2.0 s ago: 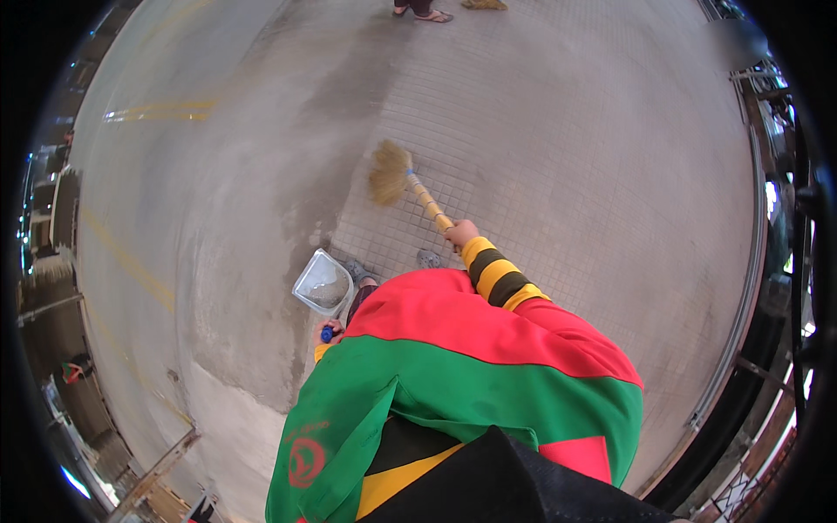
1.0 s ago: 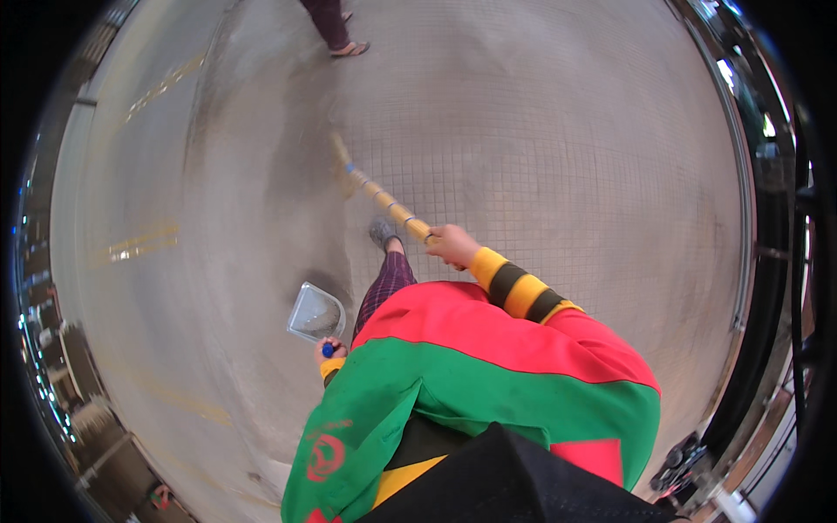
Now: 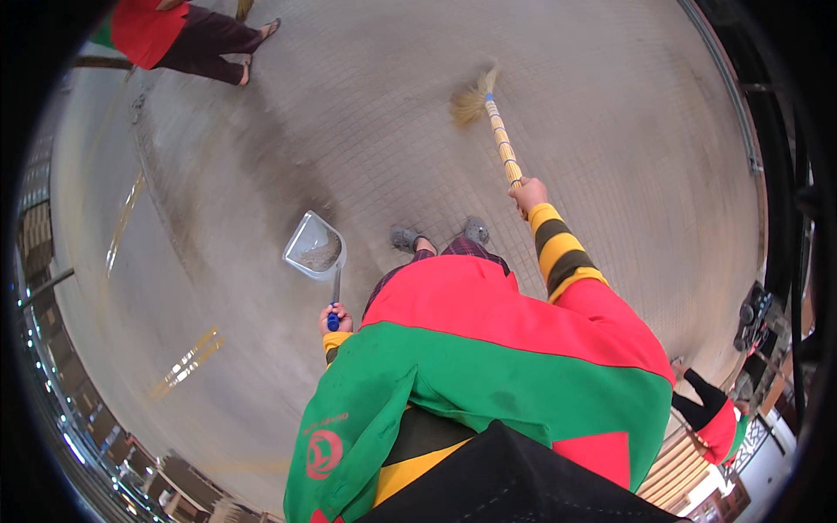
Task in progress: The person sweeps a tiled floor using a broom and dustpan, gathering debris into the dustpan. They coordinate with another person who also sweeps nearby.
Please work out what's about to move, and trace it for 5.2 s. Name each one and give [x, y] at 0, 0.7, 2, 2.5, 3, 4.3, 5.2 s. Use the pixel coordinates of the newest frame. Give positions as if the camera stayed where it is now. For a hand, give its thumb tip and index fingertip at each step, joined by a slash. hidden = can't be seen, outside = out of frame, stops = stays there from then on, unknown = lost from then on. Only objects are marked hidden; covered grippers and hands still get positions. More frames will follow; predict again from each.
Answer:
straw broom with yellow handle: [494, 118] [479, 190] [463, 128] [570, 217] [639, 235] [711, 85] outside
grey dustpan with blue-grip handle: [316, 250] [342, 247] [351, 254] [365, 222] [382, 71] [462, 100] [458, 95]
left hand: [328, 304]/[331, 303] [338, 289]/[340, 289] [355, 282]/[354, 283] [355, 237]/[353, 240] [337, 84]/[332, 90] [416, 111]/[414, 113] [417, 113]/[418, 116]
right hand: [512, 194]/[517, 184] [546, 244]/[551, 228] [520, 193]/[521, 184] [575, 338]/[580, 334] [600, 223]/[606, 228] [699, 111]/[700, 115] [666, 26]/[656, 18]

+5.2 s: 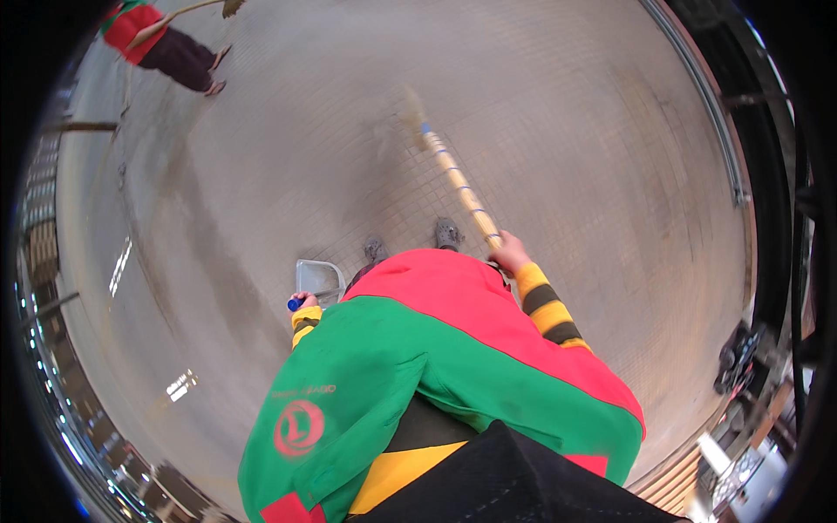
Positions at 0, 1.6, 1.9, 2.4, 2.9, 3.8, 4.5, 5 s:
straw broom with yellow handle: [439, 153] [184, 139] [217, 128] [206, 94] [153, 161] [182, 75] [159, 89] [200, 67]
grey dustpan with blue-grip handle: [319, 281] [239, 230] [245, 238] [249, 255] [211, 239] [166, 193] [143, 131] [152, 128]
left hand: [290, 294]/[290, 296] [244, 248]/[245, 248] [255, 265]/[258, 265] [266, 272]/[270, 271] [214, 269]/[218, 270] [163, 208]/[166, 209] [132, 163]/[136, 163] [139, 147]/[141, 149]
right hand: [490, 249]/[495, 234] [233, 92]/[239, 90] [258, 105]/[266, 101] [239, 77]/[245, 73] [174, 153]/[183, 151] [182, 101]/[185, 101] [163, 106]/[167, 107] [184, 106]/[186, 111]

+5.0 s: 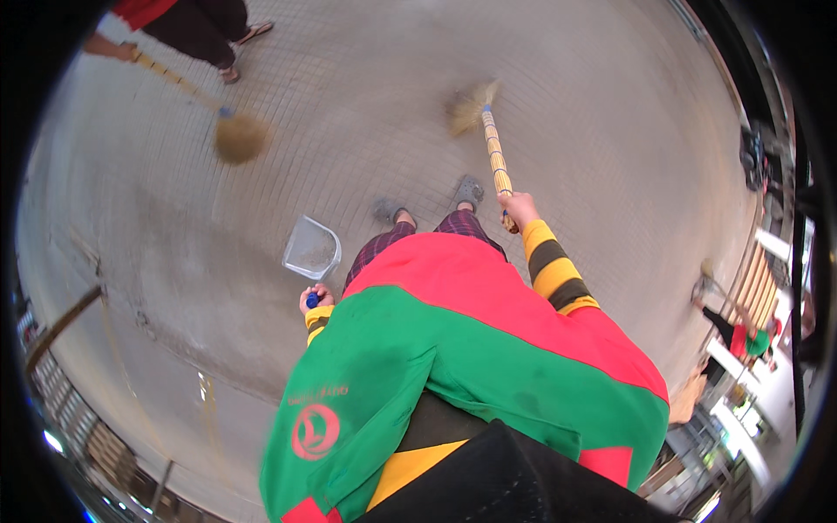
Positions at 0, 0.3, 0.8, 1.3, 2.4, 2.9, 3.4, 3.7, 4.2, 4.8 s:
straw broom with yellow handle: [492, 135] [464, 153] [484, 142] [456, 218] [409, 397] [362, 415] [376, 358] [408, 411] [390, 450] [389, 375]
grey dustpan with blue-grip handle: [313, 251] [319, 244] [305, 233] [305, 230] [313, 296] [319, 320] [318, 340] [337, 343] [319, 353] [289, 365]
left hand: [307, 288]/[311, 289] [305, 282]/[308, 282] [289, 279]/[294, 278] [280, 282]/[285, 279] [249, 323]/[250, 321] [238, 344]/[238, 338] [263, 347]/[261, 344] [278, 349]/[275, 345] [250, 367]/[247, 366] [265, 408]/[263, 408]
right hand: [499, 197]/[501, 202] [508, 247]/[507, 247] [497, 217]/[504, 211] [518, 287]/[518, 272] [354, 440]/[355, 440] [320, 419]/[322, 422] [337, 392]/[338, 392] [357, 438]/[356, 439] [360, 446]/[362, 448] [398, 433]/[402, 429]

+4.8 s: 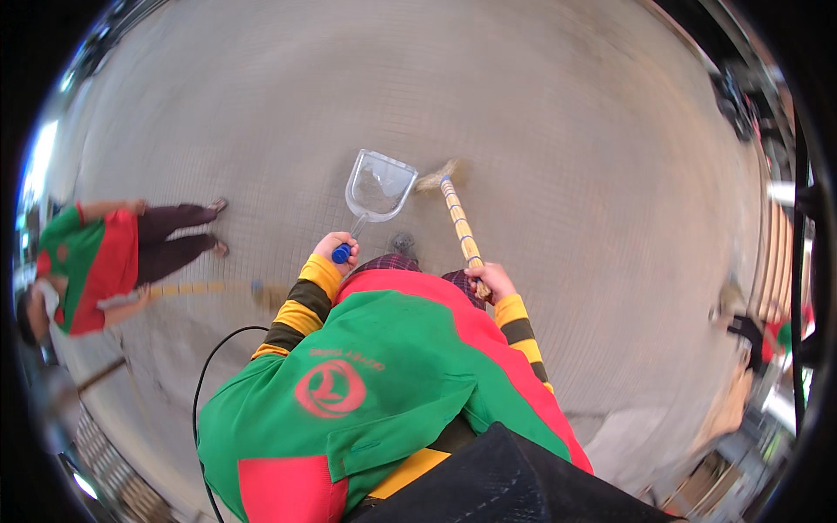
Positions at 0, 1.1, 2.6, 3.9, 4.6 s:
straw broom with yellow handle: [454, 205] [412, 106] [357, 31] [394, 42] [390, 33]
grey dustpan with blue-grip handle: [379, 188] [293, 217] [252, 187] [301, 190] [251, 125]
left hand: [351, 240]/[349, 241] [336, 262]/[339, 262] [295, 226]/[299, 225] [342, 234]/[346, 236] [263, 151]/[267, 153]
right hand: [468, 272]/[471, 272] [415, 126]/[422, 128] [364, 58]/[366, 56] [404, 71]/[407, 73] [437, 53]/[441, 56]

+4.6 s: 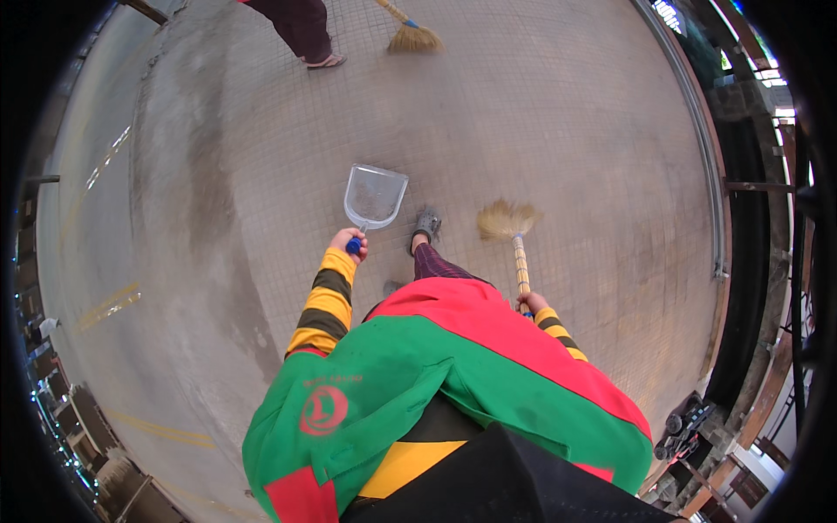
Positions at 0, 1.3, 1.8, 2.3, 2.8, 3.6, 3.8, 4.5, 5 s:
straw broom with yellow handle: [518, 246] [445, 87] [400, 116] [412, 96] [421, 114] [401, 160] [430, 160] [526, 230] [523, 296]
grey dustpan with blue-grip handle: [374, 199] [366, 126] [358, 129] [362, 129] [362, 140] [364, 150] [373, 161] [384, 174] [398, 216]
left hand: [360, 232]/[361, 235] [376, 162]/[377, 164] [382, 160]/[384, 163] [383, 162]/[386, 166] [393, 167]/[395, 171] [388, 168]/[388, 172] [374, 177]/[380, 181] [325, 178]/[340, 190] [308, 205]/[311, 218]
right hand: [519, 297]/[519, 300] [454, 120]/[461, 125] [482, 165]/[481, 160] [443, 137]/[448, 133] [492, 176]/[494, 158] [470, 206]/[467, 199] [499, 229]/[494, 220] [513, 285]/[515, 287] [481, 340]/[485, 342]

